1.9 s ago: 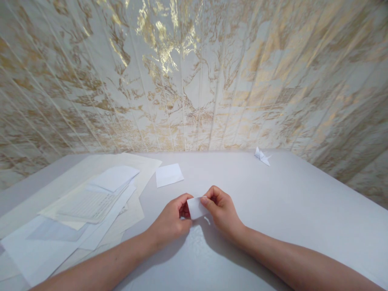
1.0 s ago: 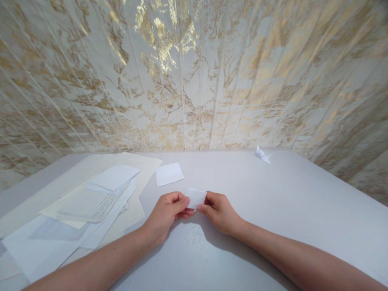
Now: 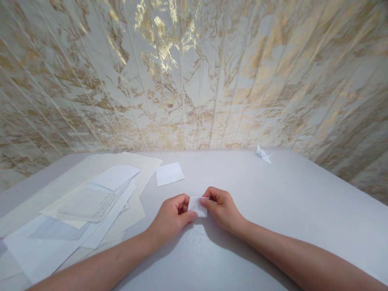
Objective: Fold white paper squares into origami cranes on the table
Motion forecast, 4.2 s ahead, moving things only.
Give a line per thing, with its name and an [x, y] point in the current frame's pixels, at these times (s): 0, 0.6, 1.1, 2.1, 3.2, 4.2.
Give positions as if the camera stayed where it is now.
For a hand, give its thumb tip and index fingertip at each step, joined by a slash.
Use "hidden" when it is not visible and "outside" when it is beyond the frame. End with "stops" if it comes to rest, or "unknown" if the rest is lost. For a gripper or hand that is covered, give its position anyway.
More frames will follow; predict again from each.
creased white paper square: [198, 206] [197, 197] [203, 192] [200, 196] [197, 189] [194, 186]
left hand: [197, 212]/[192, 212] [193, 194]/[192, 198] [198, 192]/[194, 195] [200, 194]/[194, 199] [190, 193]/[184, 197] [189, 186]/[182, 188]
right hand: [201, 201]/[205, 206] [205, 193]/[202, 196] [209, 191]/[203, 184] [209, 194]/[198, 191] [210, 195]/[201, 200] [208, 197]/[200, 200]

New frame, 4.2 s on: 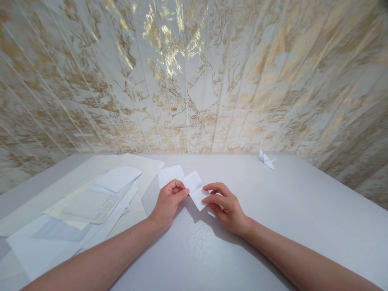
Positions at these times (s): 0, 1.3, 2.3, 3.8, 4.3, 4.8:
creased white paper square: [196, 190] [199, 206] [200, 203] [199, 197] [197, 217] [204, 237]
left hand: [191, 190]/[184, 192] [197, 198]/[189, 195] [199, 205]/[199, 199] [189, 195]/[185, 175] [193, 260]/[194, 221] [184, 246]/[199, 243]
right hand: [211, 201]/[202, 204] [211, 205]/[207, 203] [205, 205]/[208, 201] [211, 194]/[217, 189] [209, 209]/[208, 207] [230, 232]/[214, 231]

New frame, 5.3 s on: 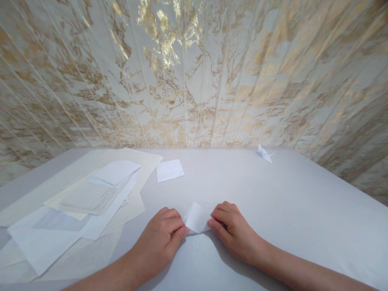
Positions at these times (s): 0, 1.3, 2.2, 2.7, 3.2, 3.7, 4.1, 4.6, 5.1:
left hand: [186, 225]/[182, 241] [201, 282]/[198, 229] unknown
right hand: [208, 219]/[213, 232] [206, 215]/[206, 214] [208, 216]/[205, 214] [207, 216]/[207, 216] [207, 215]/[207, 216] [206, 214]/[206, 216] [206, 215]/[206, 216] [206, 215]/[205, 206] [230, 214]/[220, 206]

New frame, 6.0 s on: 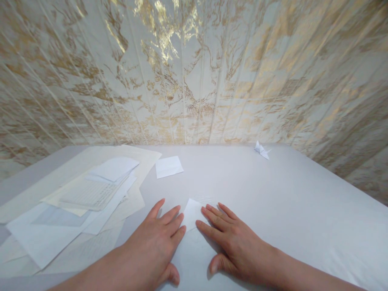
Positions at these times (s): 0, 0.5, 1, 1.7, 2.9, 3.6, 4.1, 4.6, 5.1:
creased white paper square: [193, 214] [194, 215] [193, 215] [203, 233] [185, 215] stops
left hand: [184, 282]/[188, 237] [178, 288]/[176, 252] [175, 234]/[179, 221] [178, 232]/[205, 241] [175, 223]/[175, 234] [184, 249]/[191, 219] [189, 260]/[192, 218] stops
right hand: [208, 278]/[197, 224] [215, 243]/[217, 222] [210, 218]/[202, 208] [207, 224]/[199, 225] [196, 218]/[198, 228] [195, 215]/[188, 211] [196, 215]/[188, 211] [196, 214]/[189, 211] [203, 216]/[194, 200]

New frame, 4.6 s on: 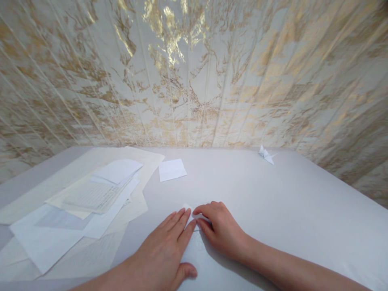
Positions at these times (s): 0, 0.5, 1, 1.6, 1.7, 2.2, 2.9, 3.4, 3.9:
creased white paper square: [190, 219] [192, 218] [192, 219] [187, 220] [186, 221] [185, 221] [204, 183] [197, 187] [196, 191]
left hand: [192, 269]/[196, 223] [190, 269]/[195, 225] [191, 269]/[199, 226] [173, 287]/[184, 231] [166, 288]/[178, 232] [158, 252]/[159, 235] [187, 194]/[189, 201] [183, 177]/[177, 176] [191, 189]/[180, 171]
right hand: [200, 220]/[193, 216] [207, 222]/[198, 205] [211, 239]/[198, 223] [204, 259]/[197, 226] [204, 258]/[197, 226] [209, 246]/[204, 221] [222, 193]/[219, 194] [212, 195]/[214, 175] [211, 198]/[207, 197]

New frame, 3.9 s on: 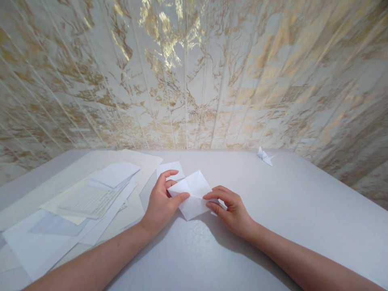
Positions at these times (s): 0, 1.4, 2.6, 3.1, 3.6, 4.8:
creased white paper square: [193, 195] [197, 200] [197, 196] [199, 193] [196, 202] [196, 203]
left hand: [188, 193]/[177, 174] [191, 205]/[197, 195] [186, 194]/[187, 194] [189, 196]/[188, 186] [191, 202]/[188, 182] [185, 201]/[193, 196]
right hand: [208, 202]/[204, 201] [204, 206]/[199, 197] [210, 196]/[207, 195] [210, 199]/[205, 190] [203, 212]/[202, 190] [206, 209]/[199, 197]

